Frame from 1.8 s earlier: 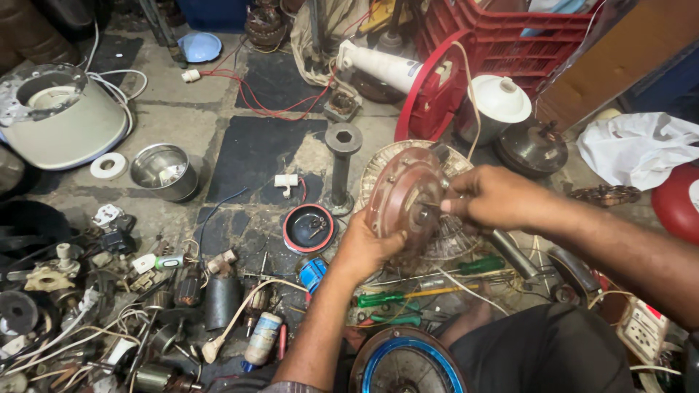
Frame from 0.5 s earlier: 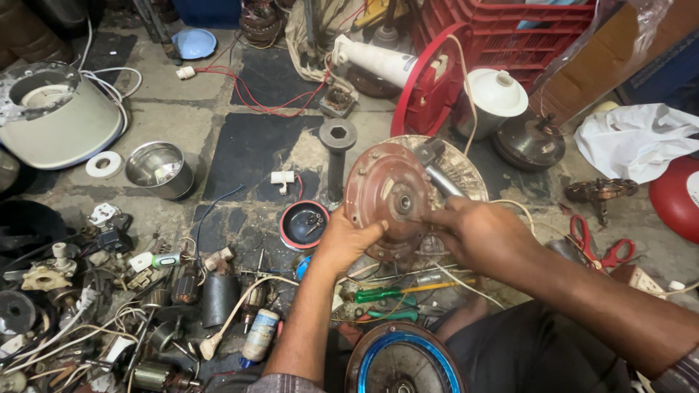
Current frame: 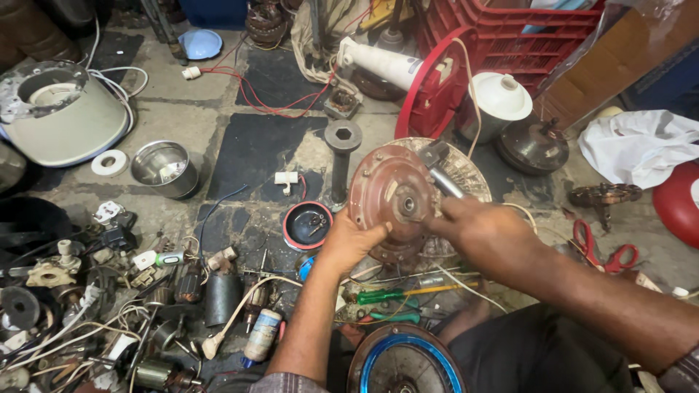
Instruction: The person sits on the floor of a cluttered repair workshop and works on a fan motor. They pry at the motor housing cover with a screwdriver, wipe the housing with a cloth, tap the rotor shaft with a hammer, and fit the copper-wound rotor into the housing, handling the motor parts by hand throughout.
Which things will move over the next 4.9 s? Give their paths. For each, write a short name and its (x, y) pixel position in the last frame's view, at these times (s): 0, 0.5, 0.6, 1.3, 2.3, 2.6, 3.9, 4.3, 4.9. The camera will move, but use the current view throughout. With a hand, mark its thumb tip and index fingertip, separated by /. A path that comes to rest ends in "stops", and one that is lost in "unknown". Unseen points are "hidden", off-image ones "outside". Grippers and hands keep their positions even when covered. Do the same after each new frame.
reddish-brown round motor housing cover: (394, 202) (401, 201) (402, 201) (383, 207) (398, 204) (393, 194) hidden (332, 210) (483, 274)
small screwdriver: (422, 223) (422, 229) (424, 221) (418, 202) (432, 206) (455, 248) (435, 331) stops
left hand: (389, 226)/(385, 203) (397, 231)/(393, 206) (398, 232)/(395, 208) (372, 228)/(369, 205) (393, 235)/(392, 217) (385, 224)/(378, 196) unknown
right hand: (451, 240)/(433, 226) (457, 248)/(440, 231) (453, 243)/(440, 229) (439, 218)/(424, 201) (456, 220)/(439, 202) (456, 247)/(453, 248) outside outside (568, 281)/(577, 276)

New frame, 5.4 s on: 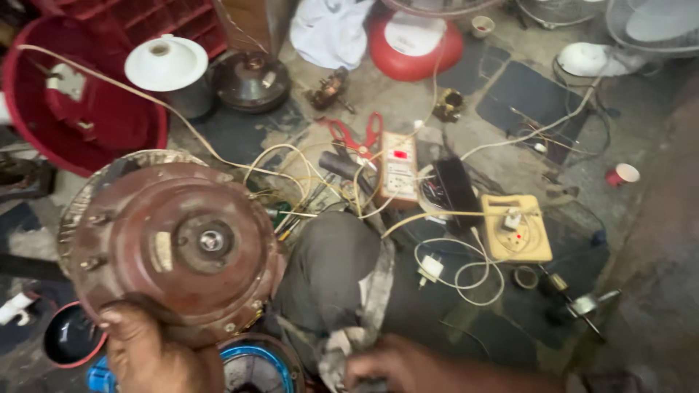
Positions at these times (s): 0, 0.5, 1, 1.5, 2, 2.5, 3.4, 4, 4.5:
reddish-brown round motor housing cover: (177, 251) (155, 258) (182, 243) (208, 231) (197, 229) (187, 224) (179, 220) (140, 208) (150, 237)
dirty grey cloth rag: (355, 333) (367, 303) (149, 342) (245, 200) (256, 248) (249, 237) (227, 257) (213, 248) (224, 218)
left hand: (122, 312)/(148, 270) (79, 315)/(125, 262) (135, 316)/(172, 302) (188, 269)/(216, 264) (184, 265)/(214, 259) (164, 261)/(192, 243) (179, 276)/(204, 268) (158, 260)/(168, 235) (90, 306)/(103, 263)
right hand: outside/(358, 385) outside outside (257, 246)/(235, 231) (220, 202)/(219, 186) (230, 208)/(196, 202) (202, 226)/(200, 207) (183, 216)/(179, 206) (215, 201)/(202, 169)

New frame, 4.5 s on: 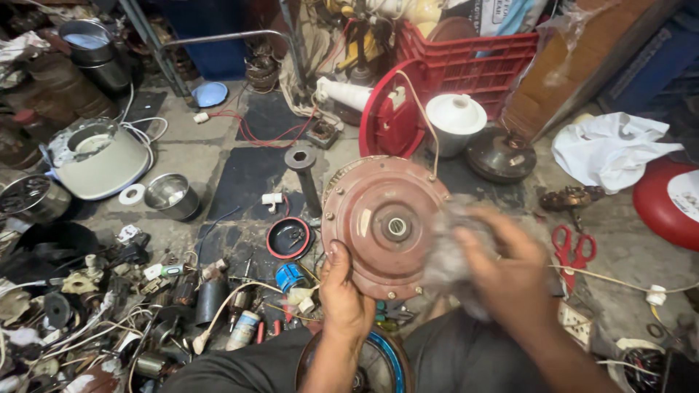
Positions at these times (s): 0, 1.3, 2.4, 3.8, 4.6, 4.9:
reddish-brown round motor housing cover: (388, 227) (408, 262) (416, 259) (432, 271) (422, 282) (415, 280)
dirty grey cloth rag: (453, 253) (442, 298) (445, 319) hidden (445, 382) (447, 377)
left hand: (334, 242)/(352, 222) (365, 272)/(385, 266) (413, 304)/(419, 281) (414, 342)/(427, 311) (407, 339)/(414, 316) (397, 346)/(409, 319)
right hand: (458, 238)/(465, 212) (429, 251)/(434, 241) (440, 278)/(447, 266) (469, 320)/(445, 307) (461, 305)/(447, 278) (496, 280)/(469, 265)

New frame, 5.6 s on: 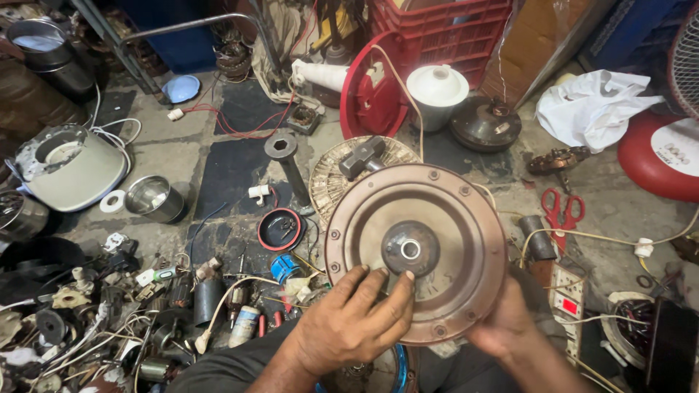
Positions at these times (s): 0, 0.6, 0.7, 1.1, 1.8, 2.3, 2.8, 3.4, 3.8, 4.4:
reddish-brown round motor housing cover: (415, 253) (378, 256) (382, 250) (378, 239) (402, 248) (393, 240) (199, 249) (318, 194) (362, 206) (367, 206)
dirty grey cloth rag: (448, 348) (447, 275) (409, 291) (466, 246) (467, 271) (494, 248) (516, 280) (497, 275) hidden hidden
left hand: (395, 317)/(406, 290) (325, 265)/(345, 254) (329, 266)/(351, 258) (362, 270)/(368, 246) (365, 270)/(363, 256) (350, 272)/(338, 246) (264, 261)/(207, 229) (281, 241)/(277, 234) (321, 236)/(321, 229) (330, 234)/(332, 227)
right hand: (488, 255)/(448, 251) (485, 242)/(472, 228) (428, 271)/(426, 239) (482, 223)/(478, 208) (466, 233)/(462, 224) (544, 212)/(552, 190) (574, 245)/(560, 223) (495, 248)/(493, 207) (414, 234)/(391, 213) (401, 224)/(394, 204)

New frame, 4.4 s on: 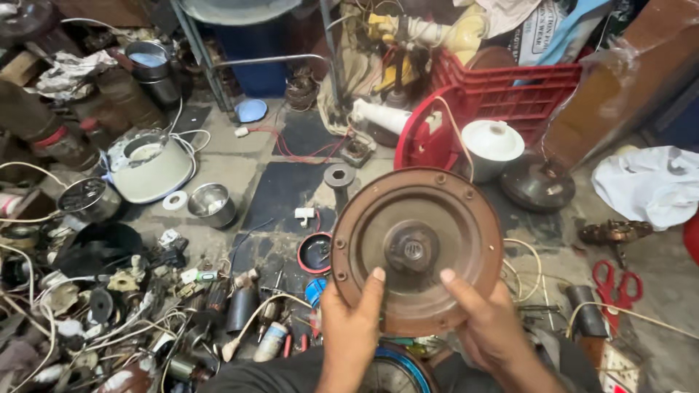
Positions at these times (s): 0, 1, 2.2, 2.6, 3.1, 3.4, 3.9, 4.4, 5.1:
reddish-brown round motor housing cover: (416, 251) (472, 313) (473, 309) (459, 335) (440, 299) (442, 287) (475, 317) (436, 276) (437, 310)
dirty grey cloth rag: hidden (476, 298) hidden hidden hidden hidden hidden (522, 313) (518, 287)
left hand: (377, 273)/(379, 266) (428, 319)/(432, 289) outside/(452, 311) (423, 355)/(424, 303) (354, 312)/(349, 274) (469, 373)/(437, 324) (394, 290)/(419, 284) (373, 268)/(389, 283) (373, 298)/(386, 307)
right hand: (449, 276)/(442, 253) (487, 282)/(490, 271) (498, 326)/(460, 311) (484, 356)/(457, 353) (474, 346)/(436, 313) (499, 290)/(437, 284) (522, 305)/(482, 300) (538, 313)/(544, 311) (507, 298)/(514, 280)

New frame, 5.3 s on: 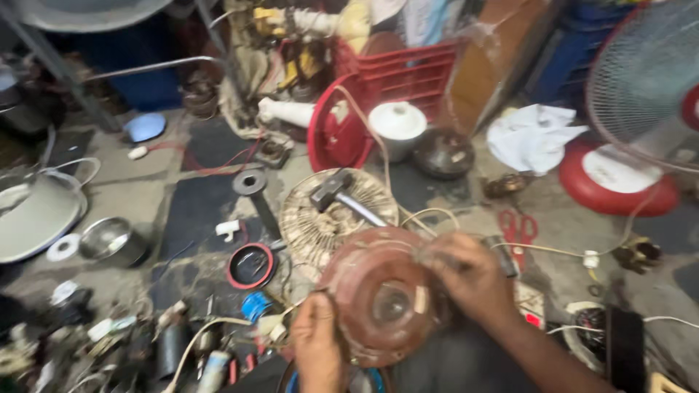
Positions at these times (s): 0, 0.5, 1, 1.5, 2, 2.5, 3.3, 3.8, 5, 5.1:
reddish-brown round motor housing cover: (379, 295) (368, 293) (379, 297) (381, 292) (381, 277) (365, 275) (370, 278) (340, 264) (356, 263) (360, 268)
dirty grey cloth rag: (439, 260) (430, 261) (403, 240) (395, 254) (391, 276) (393, 287) (403, 287) (412, 306) (420, 279) (426, 268)
left hand: (325, 300)/(337, 314) (306, 296)/(325, 302) (340, 297)/(355, 307) (358, 290)/(371, 299) (348, 289)/(365, 294) (309, 291)/(354, 274) (322, 289)/(344, 272) (274, 276)/(296, 256) (276, 285)/(306, 257) (279, 290)/(305, 263)
right hand: (426, 264)/(425, 250) (425, 268)/(424, 250) (414, 264)/(399, 244) (399, 280)/(389, 260) (380, 323)/(372, 311) (367, 339)/(362, 324) (392, 341)/(388, 322) (422, 345)/(406, 328) (429, 284)/(434, 267) (422, 255)/(425, 241)

